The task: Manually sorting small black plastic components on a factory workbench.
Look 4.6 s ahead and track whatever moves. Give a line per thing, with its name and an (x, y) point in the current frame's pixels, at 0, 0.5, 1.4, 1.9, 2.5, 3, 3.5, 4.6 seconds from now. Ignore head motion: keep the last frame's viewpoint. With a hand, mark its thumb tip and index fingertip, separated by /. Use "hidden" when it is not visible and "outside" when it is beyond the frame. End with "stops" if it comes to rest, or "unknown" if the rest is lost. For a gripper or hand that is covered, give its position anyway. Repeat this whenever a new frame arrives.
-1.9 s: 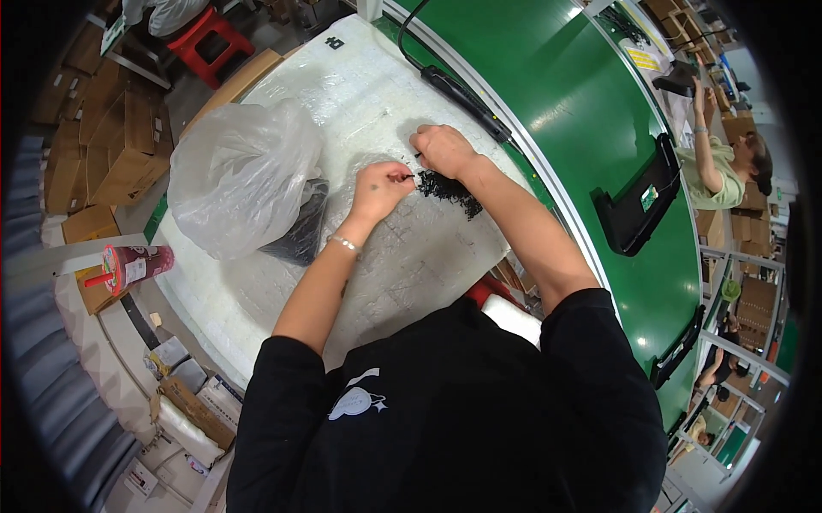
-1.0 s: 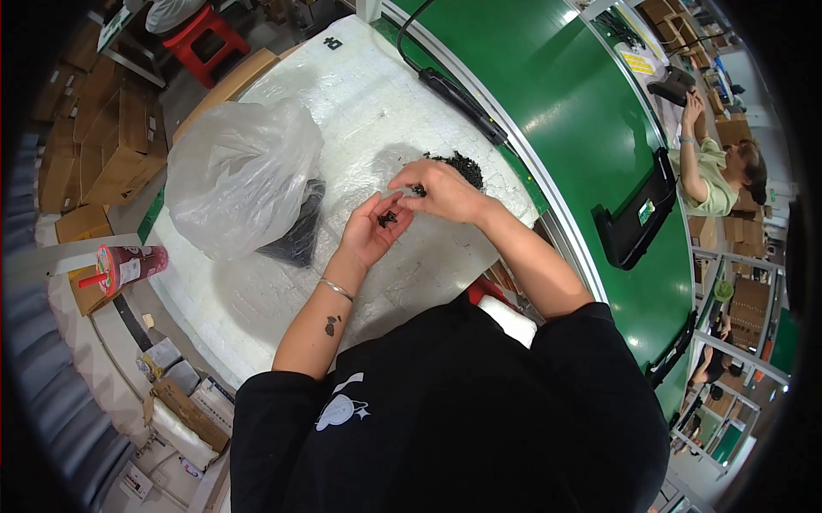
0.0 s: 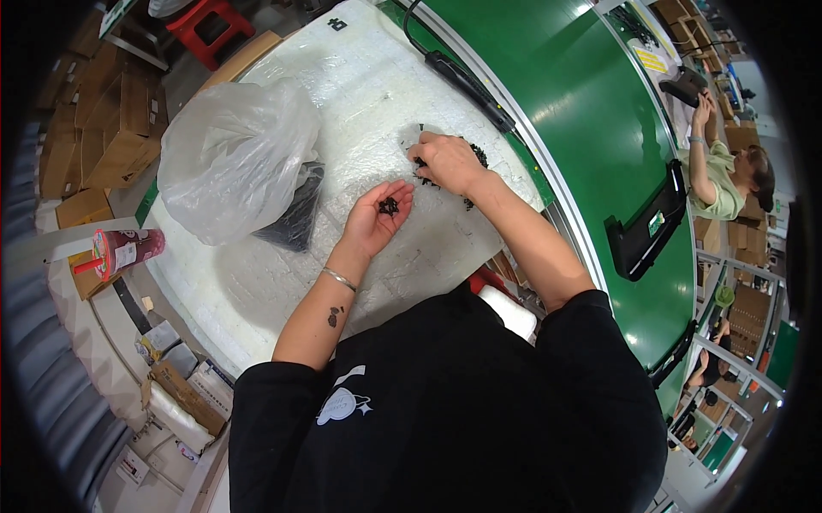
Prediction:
handful of small black plastic parts: (388, 206) (387, 208) (379, 191) (381, 191) (384, 190) (385, 172) stops
left hand: (384, 182)/(402, 181) (386, 183)/(402, 184) (378, 167)/(392, 169) (395, 172)/(387, 165) (387, 168)/(396, 172) (386, 144)/(390, 158) (389, 150)/(390, 165) (378, 149)/(396, 151)
right hand: (424, 171)/(416, 157) (424, 165)/(417, 156) (427, 150)/(422, 141) (410, 159)/(412, 155) (415, 128)/(417, 120) (434, 128)/(428, 120) (428, 128)/(425, 123) (413, 116)/(412, 110)

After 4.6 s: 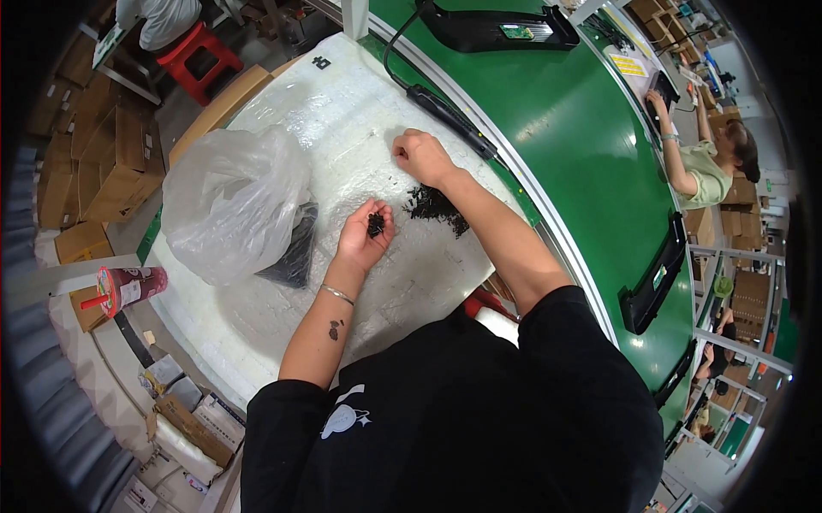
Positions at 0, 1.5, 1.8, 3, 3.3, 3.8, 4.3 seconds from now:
handful of small black plastic parts: (375, 224) (376, 240) (387, 234) (379, 236) (374, 241) (364, 259) (371, 263)
left hand: (364, 199)/(382, 201) (378, 211)/(388, 218) (387, 204)/(397, 213) (374, 213)/(393, 210) (366, 215)/(385, 214) (360, 230)/(371, 235) (371, 238)/(376, 249)
right hand: (398, 161)/(397, 154) (424, 187)/(420, 180) (419, 186)/(417, 178) (410, 197)/(401, 190) (405, 199)/(396, 188) (382, 241)/(375, 231) (413, 217)/(415, 194)

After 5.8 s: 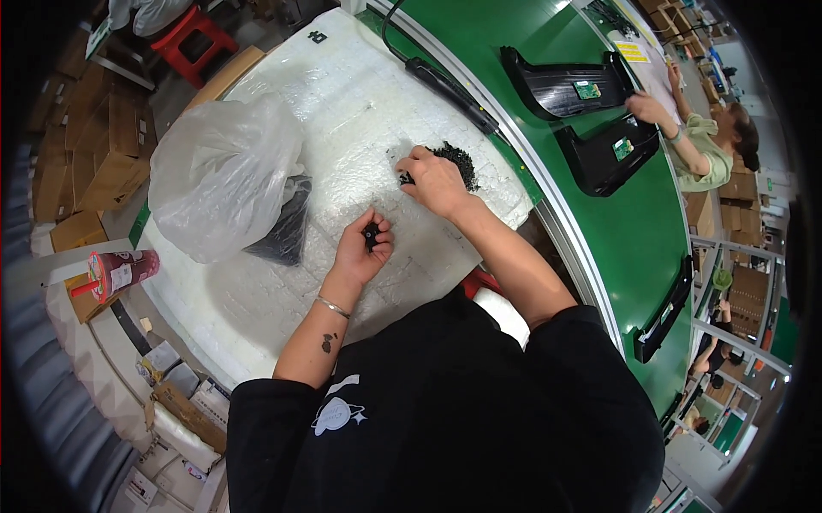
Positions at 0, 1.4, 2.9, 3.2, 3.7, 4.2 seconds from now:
handful of small black plastic parts: (371, 235) (392, 235) (390, 267) (385, 267) (385, 268) (397, 254)
left hand: (372, 207)/(375, 219) (387, 210)/(403, 210) (384, 236)/(398, 245) (384, 235)/(393, 247) (385, 237)/(393, 249) (390, 223)/(405, 230)
right hand: (409, 187)/(402, 169) (425, 207)/(420, 202) (422, 234)/(418, 222) (416, 217)/(421, 199) (420, 215)/(421, 203) (416, 244)/(410, 238)

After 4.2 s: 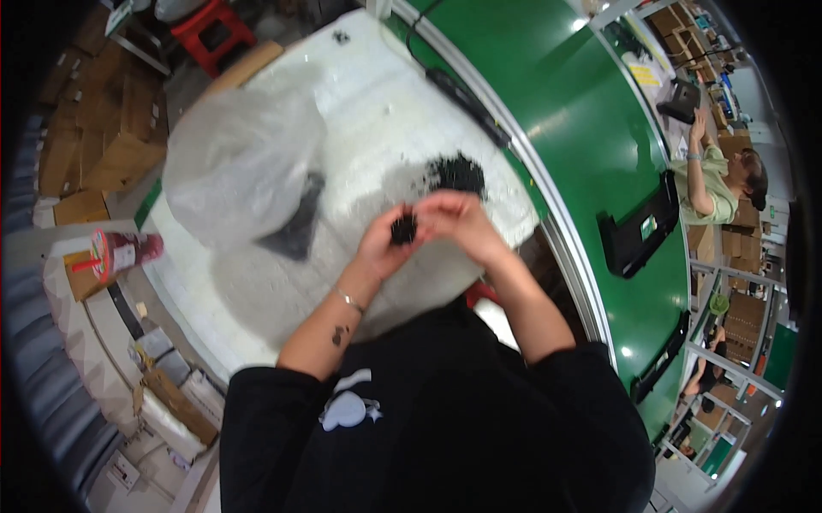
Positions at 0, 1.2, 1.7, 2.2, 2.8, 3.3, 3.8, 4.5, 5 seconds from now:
handful of small black plastic parts: (403, 230) (395, 239) (397, 236) (397, 235) (403, 201) (385, 220) stops
left hand: (399, 201)/(412, 207) (395, 210)/(405, 221) (397, 208)/(406, 219) (396, 207)/(404, 218) (400, 174)/(411, 181) (386, 192)/(390, 204) (385, 192)/(390, 203) (383, 190)/(392, 197) (384, 183)/(386, 206)
right hand: (422, 215)/(416, 209) (425, 204)/(431, 199) (442, 179)/(441, 164) (436, 173)/(435, 165) (440, 164)/(435, 152) (431, 158)/(422, 148) (431, 151)/(430, 149) (411, 187)/(409, 178) (431, 155)/(424, 150)

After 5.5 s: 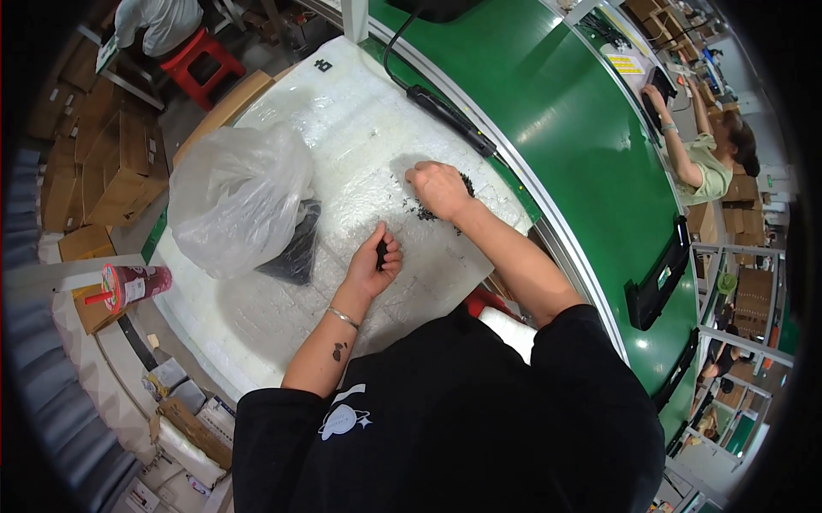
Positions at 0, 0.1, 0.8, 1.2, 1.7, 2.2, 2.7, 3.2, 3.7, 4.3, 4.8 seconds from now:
translucent white plastic bag: (240, 198) (240, 198) (240, 198) (240, 198) (240, 198) (240, 198) (240, 198) (240, 198) (240, 198) (240, 198) (232, 252)
handful of small black plastic parts: (381, 254) (382, 253) (383, 246) (379, 247) (385, 241) (384, 241) (391, 238) (388, 246) (395, 248) (371, 263) (231, 255)
left hand: (380, 221)/(384, 240) (379, 221)/(386, 236) (377, 217)/(389, 225) (374, 220)/(384, 230) (384, 215)/(395, 218) (383, 218)/(394, 219) (391, 212)/(397, 220) (389, 221)/(393, 228) (396, 222)/(401, 230) (366, 213)/(375, 246) (229, 227)/(233, 230)
right hand: (420, 183)/(417, 182) (419, 186)/(415, 184) (419, 187)/(416, 180) (433, 173)/(433, 169) (444, 169)/(442, 163) (435, 166)/(436, 161) (461, 171)/(451, 161) (454, 176)/(445, 169) (457, 169)/(451, 165) (400, 178)/(388, 171) (294, 264)/(276, 252)

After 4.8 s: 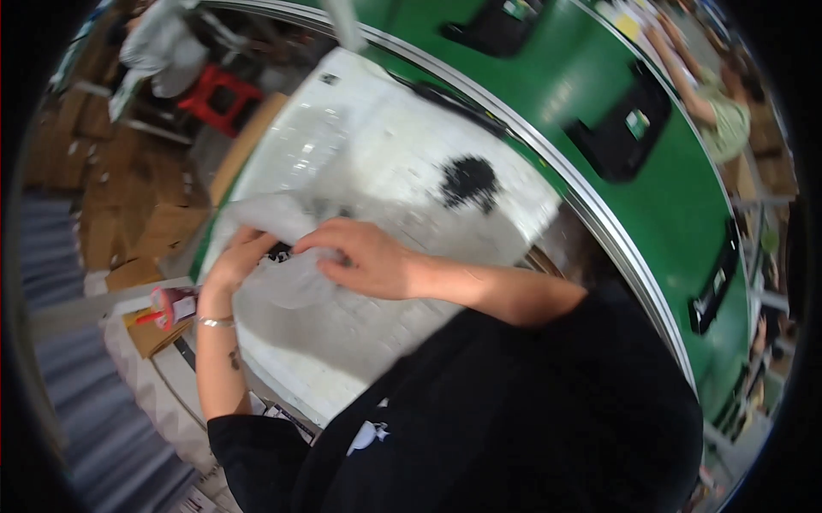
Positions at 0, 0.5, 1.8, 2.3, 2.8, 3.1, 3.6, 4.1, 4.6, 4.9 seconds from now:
translucent white plastic bag: (280, 250) (278, 231) stops
left hand: (275, 226)/(279, 230) (402, 220)/(402, 212) (448, 187)/(443, 184) (419, 188)/(424, 188) (427, 188)/(438, 190) (428, 179)/(440, 185) (456, 195)/(452, 186) (435, 183)/(445, 189) (429, 191)/(440, 195) (429, 200)/(441, 201)
right hand: (336, 246)/(319, 238) (465, 175)/(461, 168) (455, 175)/(456, 170) (461, 175)/(459, 172) (457, 173)/(458, 169) (455, 181)/(450, 176) (465, 184)/(465, 179) (453, 187)/(454, 182) stops

